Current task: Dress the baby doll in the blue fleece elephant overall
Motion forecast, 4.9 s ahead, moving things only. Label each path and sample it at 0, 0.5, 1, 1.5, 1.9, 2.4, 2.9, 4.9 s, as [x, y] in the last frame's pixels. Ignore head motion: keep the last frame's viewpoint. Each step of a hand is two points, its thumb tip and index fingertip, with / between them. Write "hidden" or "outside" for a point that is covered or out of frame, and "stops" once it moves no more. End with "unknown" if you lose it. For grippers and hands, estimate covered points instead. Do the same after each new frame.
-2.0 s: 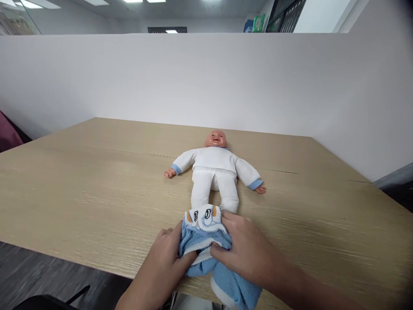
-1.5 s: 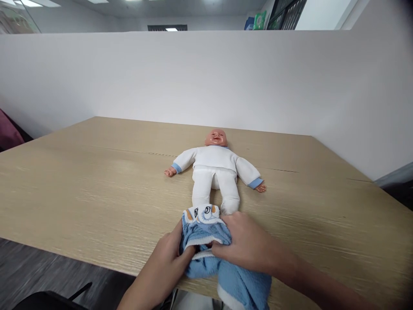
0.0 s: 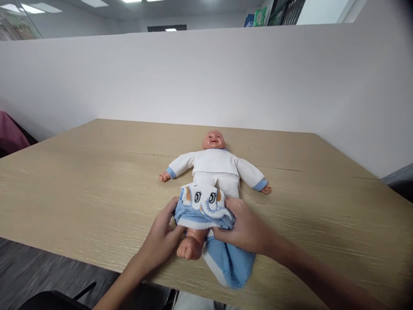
blue fleece elephant overall: [212, 222] [220, 224] [225, 226] [230, 221] [237, 223] [239, 221] [236, 217] [242, 252]
left hand: [186, 218]/[190, 208] [192, 219]/[192, 188] [223, 210]/[215, 189] [231, 208]/[240, 204] [233, 218]/[238, 219] [228, 226]/[241, 224] [202, 232]/[224, 226] [234, 257]/[234, 243]
right hand: [213, 228]/[209, 216] [234, 215]/[225, 202] [245, 204]/[239, 196] [246, 222]/[237, 218] [254, 214]/[232, 205] [256, 196]/[239, 199] [258, 200]/[236, 198] unknown

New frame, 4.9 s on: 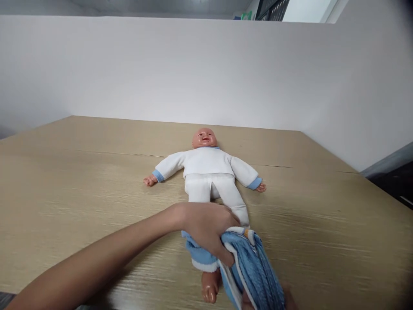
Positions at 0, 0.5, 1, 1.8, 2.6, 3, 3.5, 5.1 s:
blue fleece elephant overall: [242, 263] [244, 260] [243, 255] [245, 233] [224, 212] [208, 212] [209, 212] hidden
left hand: [234, 270]/[232, 252] [234, 260]/[230, 229] [241, 252]/[240, 223] [238, 253]/[241, 229] [199, 185]/[195, 190] [189, 177]/[184, 182] [190, 173]/[191, 178] unknown

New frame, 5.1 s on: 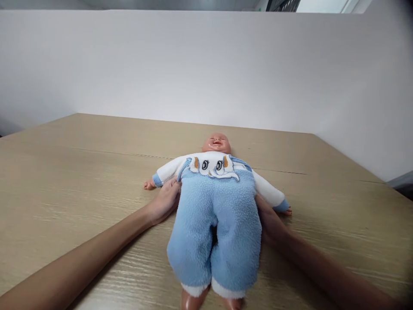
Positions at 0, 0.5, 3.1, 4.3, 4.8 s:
blue fleece elephant overall: hidden [212, 226] [214, 214] [214, 210] [214, 209]

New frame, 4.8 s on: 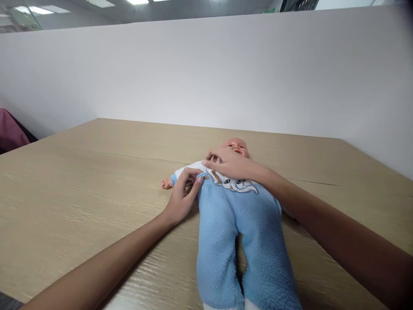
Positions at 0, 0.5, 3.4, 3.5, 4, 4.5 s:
left hand: [203, 178]/[204, 175] [201, 178]/[203, 178] [217, 157]/[213, 160] [218, 165]/[214, 165] [218, 173]/[215, 168] [210, 160]/[206, 161]
right hand: [206, 163]/[206, 166] [195, 167]/[191, 163] [232, 169]/[228, 164] [232, 168]/[230, 164] [233, 176]/[241, 177] [289, 207]/[288, 192]

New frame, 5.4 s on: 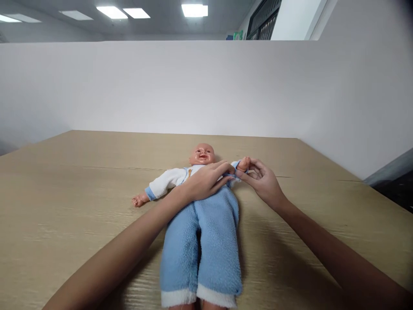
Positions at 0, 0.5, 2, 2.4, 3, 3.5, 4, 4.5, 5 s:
left hand: [233, 179]/[233, 177] [229, 179]/[232, 175] [214, 166]/[216, 163] [215, 170]/[218, 168] [219, 173]/[220, 173] [215, 171]/[216, 169] [177, 191]/[173, 198] [176, 187]/[171, 192] [173, 186]/[170, 193]
right hand: [237, 171]/[241, 163] [229, 181]/[223, 177] unknown

